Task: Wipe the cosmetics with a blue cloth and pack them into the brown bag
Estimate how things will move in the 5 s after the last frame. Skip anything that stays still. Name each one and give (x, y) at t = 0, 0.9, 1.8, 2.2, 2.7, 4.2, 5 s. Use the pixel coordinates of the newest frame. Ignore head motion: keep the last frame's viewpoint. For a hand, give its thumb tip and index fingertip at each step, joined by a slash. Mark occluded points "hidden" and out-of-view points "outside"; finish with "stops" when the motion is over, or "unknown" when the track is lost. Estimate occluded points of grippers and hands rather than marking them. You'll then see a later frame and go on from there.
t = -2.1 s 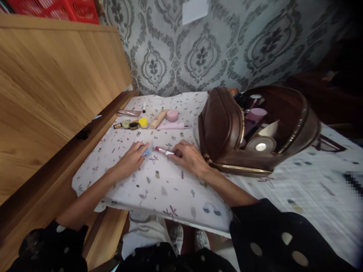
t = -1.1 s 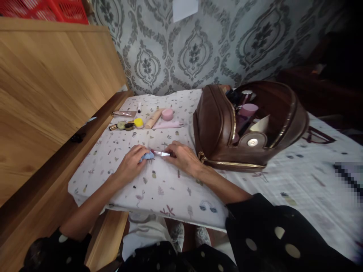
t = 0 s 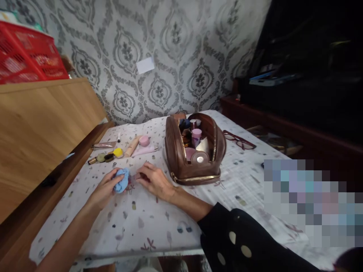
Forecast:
blue cloth: (121, 181) (166, 148) (166, 151) stops
pink lip gloss tube: (134, 179) (201, 142) (195, 136) (194, 141) hidden hidden hidden
left hand: (127, 174)/(124, 173) (166, 153)/(180, 142) (166, 157)/(180, 141) (167, 157)/(179, 145) stops
right hand: (136, 181)/(135, 176) (204, 143)/(204, 131) (199, 132)/(195, 126) (206, 142)/(191, 134) unknown

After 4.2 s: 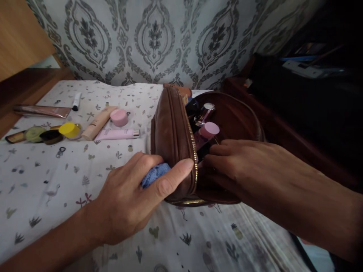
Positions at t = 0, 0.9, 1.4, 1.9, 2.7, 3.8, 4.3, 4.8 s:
blue cloth: (155, 175) (156, 175) (156, 174) (156, 173) (70, 139) (26, 111) (60, 190) (79, 186)
gold cosmetic tube: hidden hidden hidden hidden hidden (37, 105) (96, 183) (106, 183)
brown leather makeup bag: (203, 148) (203, 148) (203, 147) (202, 148) (202, 157) stops
left hand: (156, 180)/(187, 164) (157, 180)/(189, 164) (156, 180)/(189, 163) (155, 180)/(186, 162) (61, 147)/(73, 132) (43, 111)/(46, 110) (68, 175)/(87, 165) (89, 179)/(102, 171)

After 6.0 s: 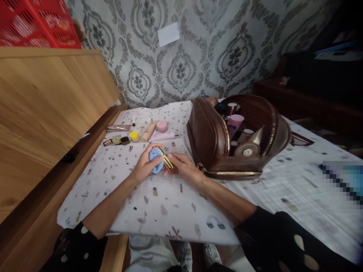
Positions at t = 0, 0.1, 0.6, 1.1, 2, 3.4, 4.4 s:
left hand: (164, 156)/(162, 147) (163, 154)/(161, 150) (155, 147)/(158, 150) (162, 152)/(168, 150) (165, 156)/(169, 154) (162, 157)/(160, 156) (168, 168)/(165, 155)
right hand: (164, 153)/(164, 163) (163, 154)/(163, 164) (160, 162)/(161, 161) (162, 160)/(163, 156) (163, 153)/(164, 159) (168, 151)/(168, 150) (169, 151)/(168, 148)

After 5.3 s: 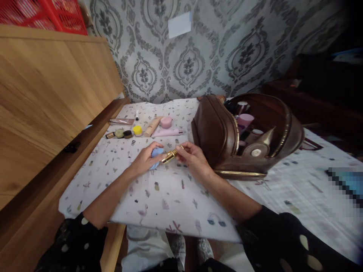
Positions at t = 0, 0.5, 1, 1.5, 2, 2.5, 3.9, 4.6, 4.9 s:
blue cloth: (156, 156) (166, 157) (163, 157) (156, 152) (164, 147) (245, 179) (241, 193) stops
gold cosmetic tube: (171, 156) (174, 154) (171, 153) (167, 152) (189, 148) (293, 111) hidden hidden hidden
left hand: (166, 155)/(163, 149) (169, 166)/(173, 149) (169, 161)/(171, 147) (163, 152)/(165, 148) (168, 142)/(172, 137) (253, 185)/(255, 153) (238, 194)/(261, 171) (238, 193)/(259, 171) (237, 193)/(258, 170)
right hand: (175, 146)/(179, 149) (174, 146)/(174, 150) (175, 145)/(179, 152) (175, 146)/(179, 150) (191, 147)/(198, 151) (306, 104)/(308, 102) unknown

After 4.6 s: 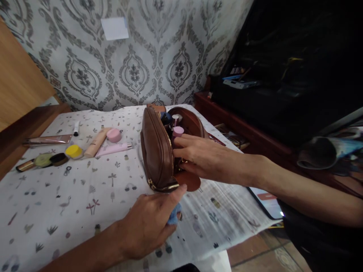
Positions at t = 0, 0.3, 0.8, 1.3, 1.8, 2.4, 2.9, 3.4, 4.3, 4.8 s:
blue cloth: (174, 215) (174, 214) (173, 213) (173, 213) (173, 214) (173, 214) (173, 214) (173, 214) (151, 232) (140, 241)
left hand: (174, 214)/(186, 187) (173, 214)/(185, 186) (174, 212)/(186, 186) (173, 211)/(186, 186) (173, 212)/(186, 186) (174, 213)/(186, 187) (173, 213)/(186, 186) (175, 214)/(189, 187) (157, 229)/(168, 204) (141, 240)/(154, 221)
right hand: (181, 162)/(177, 166) (182, 162)/(186, 170) unknown

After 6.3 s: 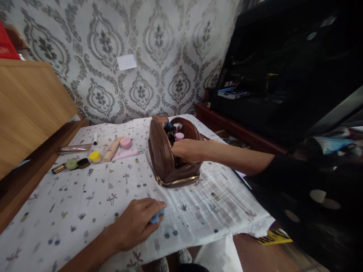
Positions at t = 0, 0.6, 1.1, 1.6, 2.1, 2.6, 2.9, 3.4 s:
blue cloth: (157, 216) (154, 216) (144, 211) (83, 173) (71, 170) (61, 168) (56, 167) (75, 181)
small black and gold cosmetic tube: (59, 168) (59, 168) (59, 168) (59, 168) (61, 166) (61, 167) (61, 167) (85, 165)
left hand: (159, 216)/(167, 208) (157, 216)/(164, 209) (149, 213)/(154, 203) (83, 171)/(87, 166) (64, 170)/(65, 165) (58, 167)/(55, 165) (62, 168)/(58, 170) (85, 167)/(83, 175)
right hand: (181, 156)/(176, 162) (184, 156)/(187, 163) (187, 160)/(189, 164) (175, 181)/(160, 170) (110, 206)/(106, 211) (112, 196)/(116, 201) (111, 197)/(116, 202) (114, 189)/(112, 185)

